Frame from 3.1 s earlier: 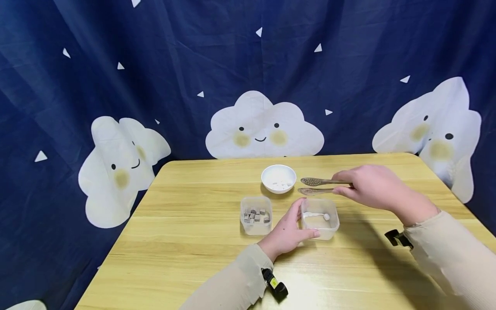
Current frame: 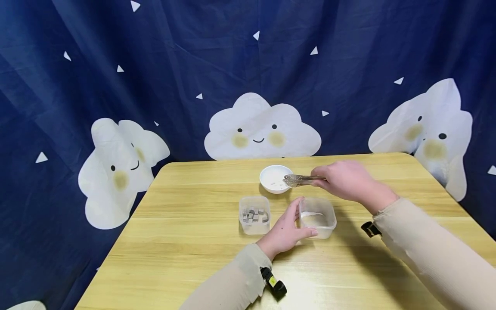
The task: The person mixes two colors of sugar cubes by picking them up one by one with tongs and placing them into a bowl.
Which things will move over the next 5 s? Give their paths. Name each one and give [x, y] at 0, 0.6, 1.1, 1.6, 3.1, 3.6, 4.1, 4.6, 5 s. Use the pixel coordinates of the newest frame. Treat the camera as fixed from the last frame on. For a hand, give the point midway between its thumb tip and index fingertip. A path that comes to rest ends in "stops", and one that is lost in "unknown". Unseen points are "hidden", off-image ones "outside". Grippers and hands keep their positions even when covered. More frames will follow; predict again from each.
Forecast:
metal tongs: [309, 179] [307, 177] [316, 177] [319, 178] [272, 203] [265, 207] [266, 208] [265, 208] [271, 197]
left hand: [310, 213] [310, 213] [308, 209] [298, 202] [251, 209] stops
right hand: [315, 184] [309, 182] [318, 179] [324, 180] [276, 207] [268, 213] [268, 213] [269, 214] [274, 200]

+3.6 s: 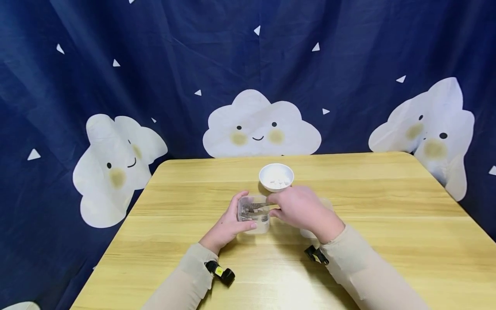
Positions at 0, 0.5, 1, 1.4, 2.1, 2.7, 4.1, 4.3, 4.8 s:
metal tongs: [265, 207] [266, 207] [265, 207] [271, 196] [298, 178] [298, 178] [266, 202] stops
right hand: [268, 213] [268, 213] [269, 213] [274, 200] [300, 184] [300, 184] [271, 206] stops

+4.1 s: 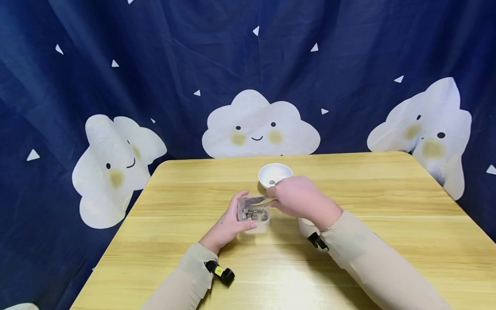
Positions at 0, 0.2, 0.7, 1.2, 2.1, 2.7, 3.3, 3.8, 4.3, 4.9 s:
metal tongs: [266, 201] [264, 204] [264, 201] [280, 188] [299, 177] [295, 180] [286, 187] [271, 201] [267, 205] [263, 206]
right hand: [270, 206] [268, 207] [268, 206] [286, 193] [303, 186] [298, 184] [288, 191] [273, 203] [270, 210] [269, 212]

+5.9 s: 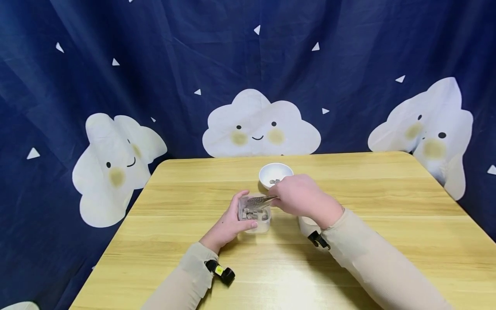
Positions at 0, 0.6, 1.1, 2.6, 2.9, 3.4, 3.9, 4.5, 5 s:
metal tongs: [266, 201] [264, 202] [263, 205] [267, 201] [274, 193] [294, 179] [301, 179] [294, 181] [277, 193]
right hand: [270, 206] [268, 206] [268, 207] [273, 207] [281, 198] [300, 186] [305, 185] [299, 188] [281, 196]

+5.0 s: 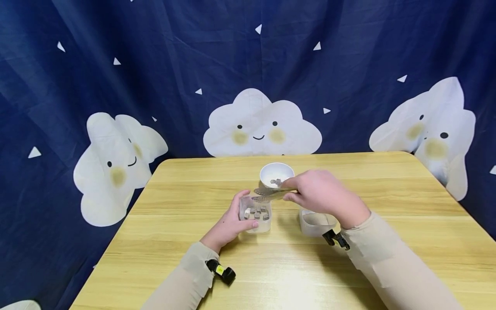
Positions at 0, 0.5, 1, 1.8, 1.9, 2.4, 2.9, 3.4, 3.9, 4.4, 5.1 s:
metal tongs: [278, 193] [267, 202] [264, 205] [264, 202] [265, 202] [272, 192] [291, 179] [302, 176] [303, 176] [290, 182] [270, 205]
brown sugar cube: hidden hidden hidden hidden hidden hidden [270, 181] [280, 184] stops
right hand: [282, 196] [272, 209] [269, 210] [269, 208] [269, 207] [279, 199] [298, 185] [309, 182] [308, 181] [294, 186] [274, 208]

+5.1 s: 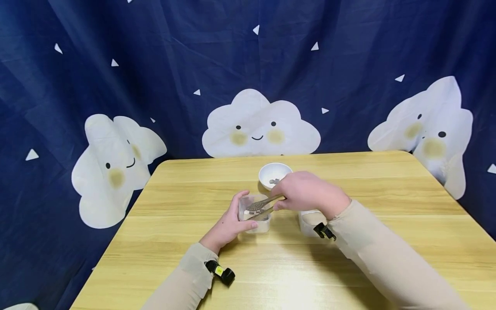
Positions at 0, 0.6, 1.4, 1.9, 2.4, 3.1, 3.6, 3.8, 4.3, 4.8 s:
metal tongs: [268, 205] [262, 207] [266, 201] [263, 200] [261, 203] [267, 195] [282, 173] [289, 168] [292, 170] [284, 175]
right hand: [272, 208] [266, 213] [270, 206] [269, 204] [268, 207] [275, 200] [288, 176] [296, 174] [300, 176] [287, 179]

